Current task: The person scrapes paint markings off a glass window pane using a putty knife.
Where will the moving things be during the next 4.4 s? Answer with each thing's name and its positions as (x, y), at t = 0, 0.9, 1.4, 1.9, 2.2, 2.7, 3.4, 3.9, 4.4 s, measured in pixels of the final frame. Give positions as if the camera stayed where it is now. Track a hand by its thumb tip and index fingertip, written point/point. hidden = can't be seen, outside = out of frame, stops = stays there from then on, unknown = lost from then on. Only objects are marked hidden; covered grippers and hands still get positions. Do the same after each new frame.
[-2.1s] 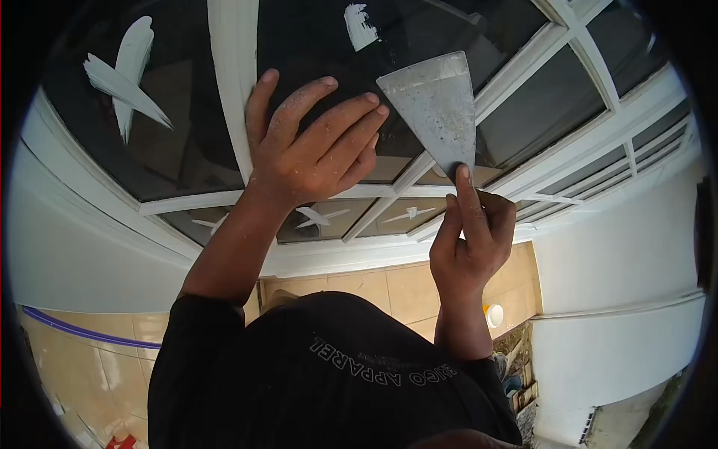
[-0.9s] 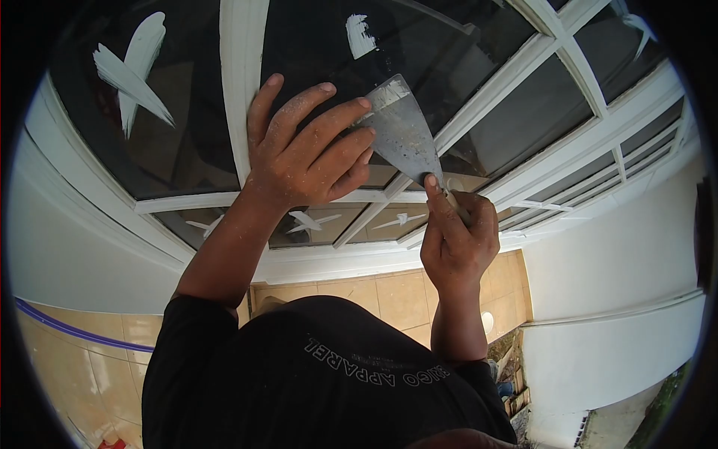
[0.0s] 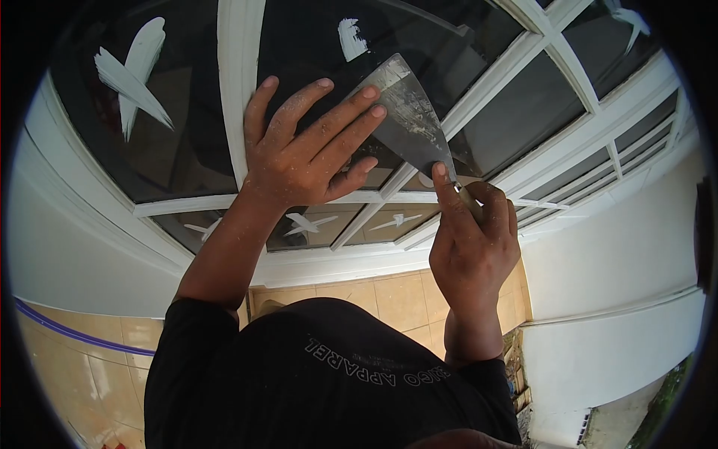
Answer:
metal putty knife: (417, 131) (419, 116) (416, 116) (421, 116) (424, 113) (444, 141) (419, 187) (408, 129) (395, 128)
right hand: (456, 204)/(438, 168) (462, 200)/(438, 155) (461, 204)/(432, 157) (471, 203)/(440, 156) (480, 192)/(450, 146) (494, 209)/(471, 176) (462, 233)/(450, 215) (437, 206)/(434, 170) (413, 214)/(402, 170)

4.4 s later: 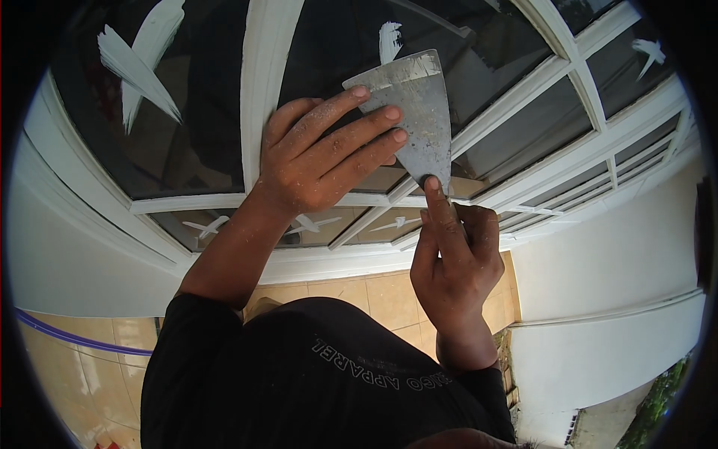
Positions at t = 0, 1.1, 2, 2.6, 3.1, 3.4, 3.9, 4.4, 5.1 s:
metal putty knife: (422, 137) (403, 142) (425, 137) (440, 130) (407, 140) (404, 139) (422, 132) (440, 120) (458, 292)
left hand: (388, 156)/(395, 139) (365, 158)/(382, 142) (380, 147)/(400, 140) (383, 149)/(402, 134) (388, 167)/(392, 131) (382, 167)/(390, 130) (391, 165)/(401, 130) (391, 162)/(400, 126) (386, 156)/(379, 150)
right hand: (432, 222)/(428, 180) (401, 227)/(399, 184) (444, 224)/(432, 179) (476, 212)/(456, 175) (402, 225)/(399, 179) (396, 223)/(395, 183) (436, 222)/(426, 177) (476, 211)/(456, 165) (443, 325)/(453, 310)

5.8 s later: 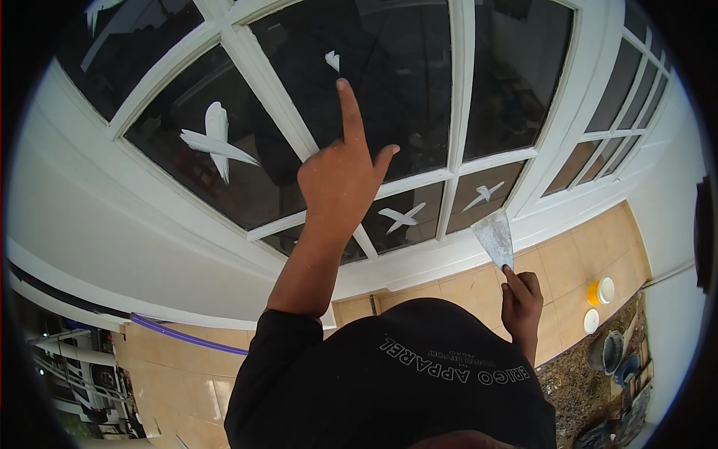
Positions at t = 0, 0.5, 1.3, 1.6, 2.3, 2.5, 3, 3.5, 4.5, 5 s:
metal putty knife: (499, 247) (492, 275) (535, 272) (541, 270) (523, 270) (528, 272) (526, 301) (535, 277) (412, 84) (402, 108)
brown sandpaper piece: hidden hidden (378, 389) (458, 308) (487, 272) (458, 267) (505, 300) (514, 291) hidden hidden
left hand: (390, 149)/(333, 85) (406, 174)/(356, 99) (374, 375)/(371, 377) (450, 294)/(444, 285) (481, 261)/(473, 244) (449, 258)/(448, 244) (513, 275)/(513, 282) (511, 277)/(516, 275) (373, 131)/(369, 109) (376, 128)/(373, 113)
right hand: (508, 286)/(508, 266) (504, 309)/(504, 292) (547, 297)/(549, 275) (559, 284)/(556, 267) (536, 292)/(537, 271) (538, 295)/(539, 277) (546, 306)/(534, 315) (553, 282)/(540, 292) (478, 137)/(449, 105) (442, 173)/(423, 139)

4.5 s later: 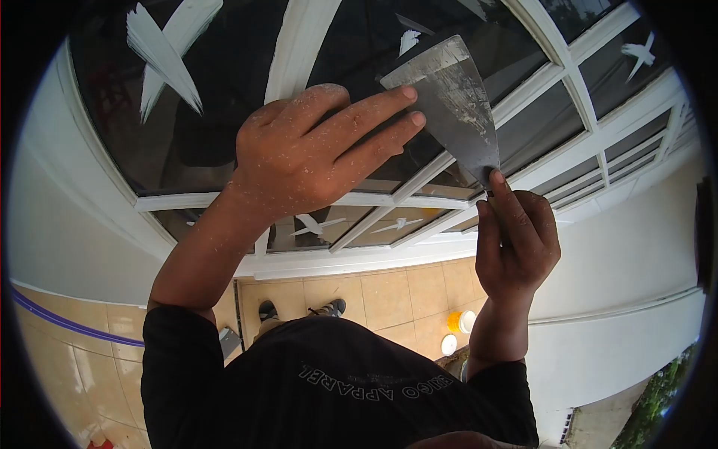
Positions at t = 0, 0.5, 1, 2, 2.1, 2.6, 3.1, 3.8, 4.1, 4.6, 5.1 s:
metal putty knife: (467, 123) (428, 133) (421, 136) (430, 123) (433, 121) (449, 108) (429, 129) (410, 128) (400, 132) (390, 136) (394, 130)
left hand: (379, 138)/(406, 119) (387, 139)/(399, 122) (375, 137)/(389, 121) (374, 123)/(401, 108) (372, 121)/(401, 108) (367, 118)/(405, 104) (368, 124)/(392, 112) (362, 125)/(384, 115) (359, 128)/(376, 120) (354, 132)/(374, 125) (354, 125)/(378, 123)
right hand: (484, 202)/(494, 170) (421, 213)/(431, 177) (403, 218)/(418, 177) (418, 212)/(426, 165) (426, 210)/(432, 163) (465, 198)/(455, 153) (421, 212)/(428, 171) (402, 215)/(410, 170) (394, 217)/(398, 175) (384, 217)/(387, 176) (386, 220)/(390, 171)

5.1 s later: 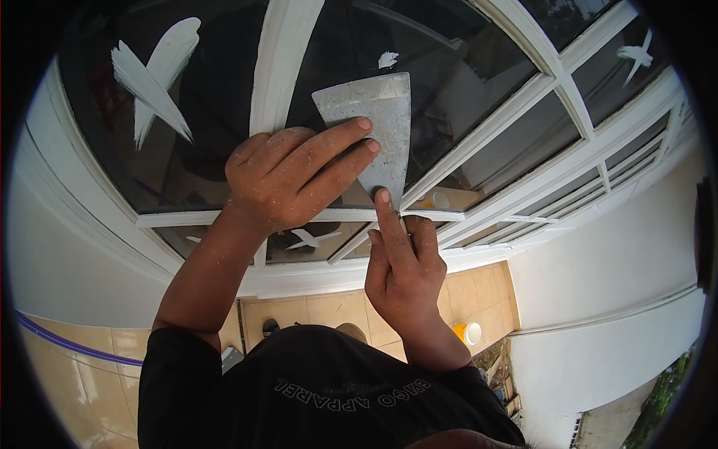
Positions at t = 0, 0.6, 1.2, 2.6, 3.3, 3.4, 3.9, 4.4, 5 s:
metal putty knife: (381, 152) (395, 145) (410, 138) (407, 140) (401, 143) (410, 141) (406, 140) (415, 135) (420, 128)
left hand: (342, 148)/(364, 145) (346, 147)/(373, 141) (356, 152)/(387, 137) (352, 148)/(380, 133) (354, 152)/(378, 138) (352, 150)/(378, 137) (345, 145)/(375, 136) (352, 147)/(381, 134) (346, 144)/(379, 132)
right hand: (378, 239)/(378, 192) (403, 236)/(398, 187) (429, 227)/(418, 182) (422, 232)/(412, 185) (414, 234)/(408, 188) (432, 229)/(421, 183) (419, 231)/(410, 183) (436, 224)/(426, 178) (451, 219)/(436, 173)

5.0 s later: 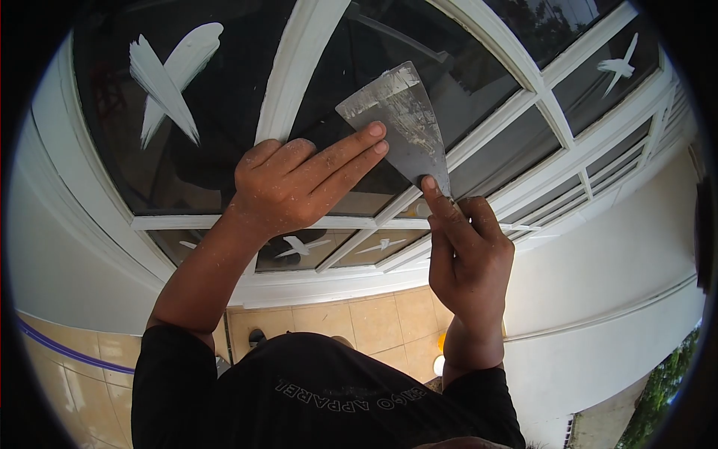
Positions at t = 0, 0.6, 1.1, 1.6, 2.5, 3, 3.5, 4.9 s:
metal putty knife: (413, 139) (409, 145) (453, 158) (438, 266) (455, 270) (439, 292) (421, 294) (340, 375)
brown sandpaper piece: hidden hidden hidden hidden hidden (361, 318) (387, 310) (309, 433)
left hand: (344, 153)/(376, 142) (344, 154)/(372, 146) (339, 157)/(368, 149) (333, 147)/(388, 120) (357, 139)/(412, 89) (355, 277)/(347, 257) (380, 267)/(372, 259) (312, 397)/(313, 397)
right hand: (439, 223)/(426, 180) (427, 227)/(420, 184) (458, 231)/(462, 193) (438, 309)/(442, 287) (461, 299)/(463, 284) (448, 311)/(453, 291) (432, 307)/(430, 293) (365, 374)/(357, 374)

